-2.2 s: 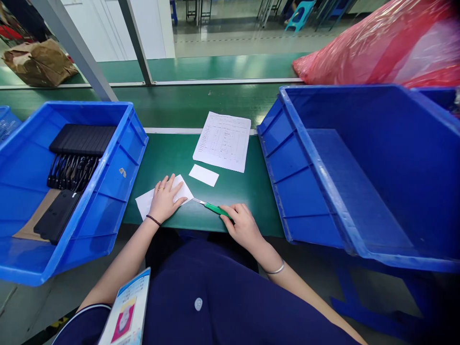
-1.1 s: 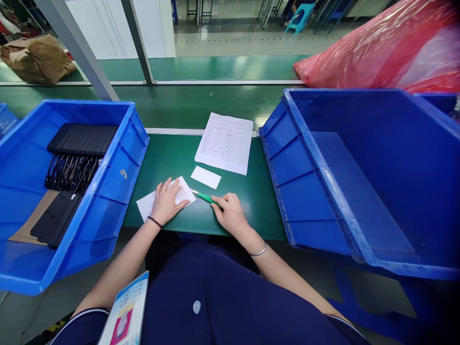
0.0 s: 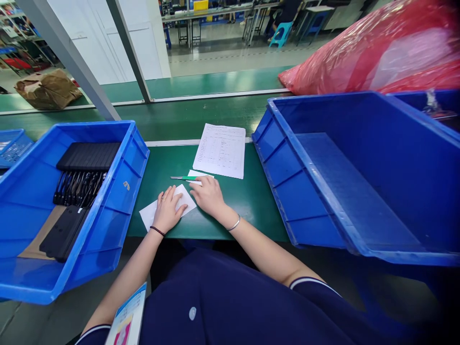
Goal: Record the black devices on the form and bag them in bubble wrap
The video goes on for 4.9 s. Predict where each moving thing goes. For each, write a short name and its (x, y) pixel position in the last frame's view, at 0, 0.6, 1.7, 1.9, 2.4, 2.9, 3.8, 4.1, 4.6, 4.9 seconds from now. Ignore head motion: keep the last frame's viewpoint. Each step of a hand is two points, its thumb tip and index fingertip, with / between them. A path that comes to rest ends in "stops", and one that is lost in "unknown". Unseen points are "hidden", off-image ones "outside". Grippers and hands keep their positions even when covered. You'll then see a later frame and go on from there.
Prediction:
white paper sheet: (167, 207) (169, 205) (191, 222) (193, 222) (196, 228) (196, 221) stops
left hand: (185, 204)/(182, 195) (176, 202)/(174, 185) (184, 204)/(176, 196) (183, 206)/(177, 199) (189, 210)/(189, 204) (190, 207)/(188, 202) (191, 209)/(187, 202) (191, 210)/(187, 203) (191, 208)/(188, 205) (189, 205)/(186, 206)
right hand: (191, 193)/(190, 188) (193, 211)/(191, 201) (197, 204)/(196, 195) (199, 206)/(200, 197) (202, 203)/(198, 203) (197, 200)/(197, 200) stops

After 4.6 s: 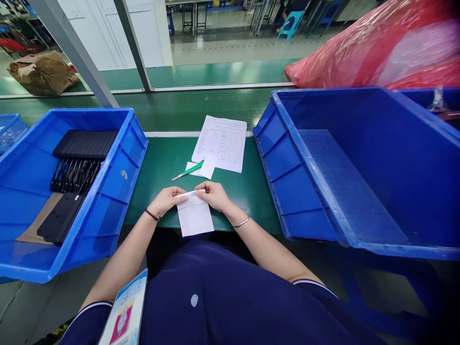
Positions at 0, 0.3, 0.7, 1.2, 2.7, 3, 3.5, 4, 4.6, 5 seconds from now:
green utility knife: (188, 171) (188, 171) (188, 171) (188, 171) (184, 166) (187, 156) (206, 209) (204, 204) (199, 200) (197, 196)
white paper sheet: (194, 213) (193, 213) (194, 217) (189, 214) (165, 209) (168, 206) (165, 201) stops
left hand: (188, 199)/(185, 196) (187, 196)/(184, 197) (188, 196)/(186, 198) (183, 200)/(181, 201) (168, 185)/(170, 187) (171, 185)/(170, 177) (177, 195)/(175, 183) (179, 197)/(174, 185) (181, 198)/(174, 192) (180, 197)/(174, 191)
right hand: (196, 194)/(195, 191) (196, 194)/(195, 192) (190, 197)/(192, 197) (193, 199)/(202, 199) (192, 165)/(191, 163) (196, 166)/(193, 159) (218, 213)/(213, 208) (213, 209)/(209, 205) (207, 204)/(203, 200) (206, 198)/(202, 195)

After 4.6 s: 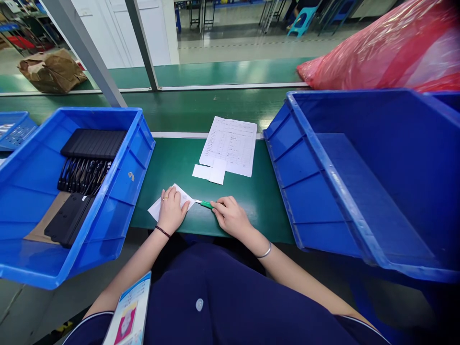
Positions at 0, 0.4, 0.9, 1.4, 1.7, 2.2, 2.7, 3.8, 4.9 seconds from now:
green utility knife: (207, 205) (205, 200) (192, 188) (182, 174) stops
white paper sheet: (170, 203) (170, 202) (170, 202) (170, 203) (169, 203) (169, 204) (170, 203) (198, 210) (202, 210)
left hand: (188, 201)/(181, 195) (187, 201)/(181, 193) (188, 200)/(181, 194) (187, 200)/(181, 194) (173, 200)/(174, 187) (174, 198)/(169, 183) (178, 198)/(169, 183) (191, 203)/(190, 196) (196, 206)/(193, 202)
right hand: (215, 209)/(211, 205) (214, 203)/(210, 200) (200, 190)/(197, 188) (187, 179)/(186, 175) (184, 194)/(183, 190) (187, 213)/(185, 199) (235, 190)/(230, 183) (208, 206)/(203, 196) (206, 202)/(205, 197)

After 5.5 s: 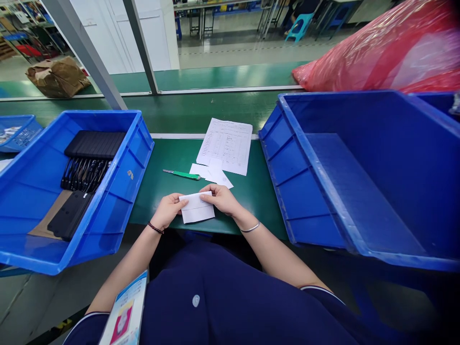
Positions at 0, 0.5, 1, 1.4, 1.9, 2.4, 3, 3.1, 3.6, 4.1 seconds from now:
green utility knife: (183, 174) (183, 174) (183, 174) (183, 174) (183, 174) (183, 174) (183, 174) (183, 174) (181, 174) (214, 205)
white paper sheet: (197, 207) (198, 207) (198, 208) (199, 207) (200, 218) (197, 217) (193, 215) (190, 215) (175, 201) (178, 201)
left hand: (191, 201)/(187, 200) (192, 202)/(187, 201) (192, 202)/(187, 201) (193, 203)/(189, 202) (195, 207)/(198, 211) (188, 207)/(186, 212) (180, 202)/(179, 207) (177, 199)/(176, 205) (175, 188)/(175, 181) (179, 197)/(176, 185)
right hand: (200, 198)/(201, 195) (200, 197)/(201, 195) (200, 199)/(201, 195) (200, 198)/(202, 197) (197, 208)/(202, 209) (209, 205)/(213, 208) (207, 206)/(210, 208) (205, 203)/(206, 207) (189, 177)/(188, 172) (229, 211)/(221, 201)

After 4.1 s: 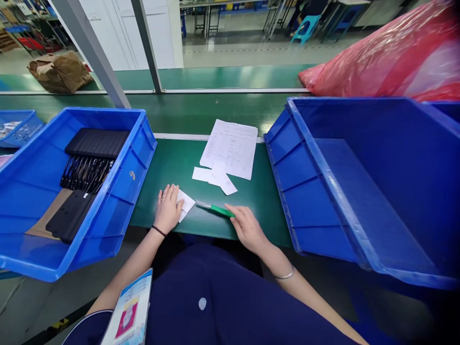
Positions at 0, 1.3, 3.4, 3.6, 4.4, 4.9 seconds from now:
green utility knife: (218, 210) (213, 207) (185, 178) stops
white paper sheet: (180, 204) (180, 202) hidden (181, 204) (185, 208) (191, 208)
white paper strip: hidden hidden (196, 218) (203, 222) (210, 174) (210, 174)
right hand: (233, 216)/(224, 206) (226, 212)/(217, 206) (203, 244)/(201, 225) (219, 230)/(211, 227) (192, 214)/(192, 194) (201, 207)/(197, 200)

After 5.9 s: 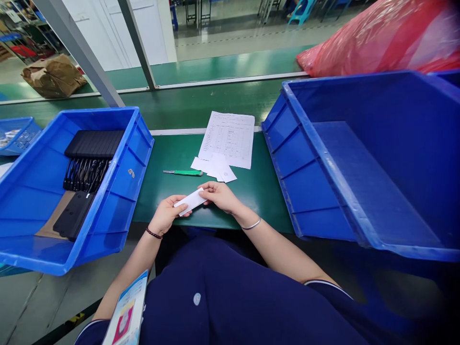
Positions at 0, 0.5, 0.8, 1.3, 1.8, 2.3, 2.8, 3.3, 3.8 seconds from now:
left hand: (190, 205)/(187, 199) (193, 205)/(188, 201) (193, 207)/(188, 203) (191, 209)/(187, 206) (190, 199)/(195, 200) (189, 199)/(182, 190) (187, 200)/(186, 190) (189, 198)/(187, 197) (189, 197)/(185, 199)
right hand: (197, 194)/(198, 191) (198, 195)/(199, 190) (198, 195)/(199, 190) (200, 197)/(199, 193) (199, 201)/(196, 184) (198, 194)/(201, 173) (198, 198)/(196, 188) (198, 193)/(200, 191) (196, 192)/(205, 195)

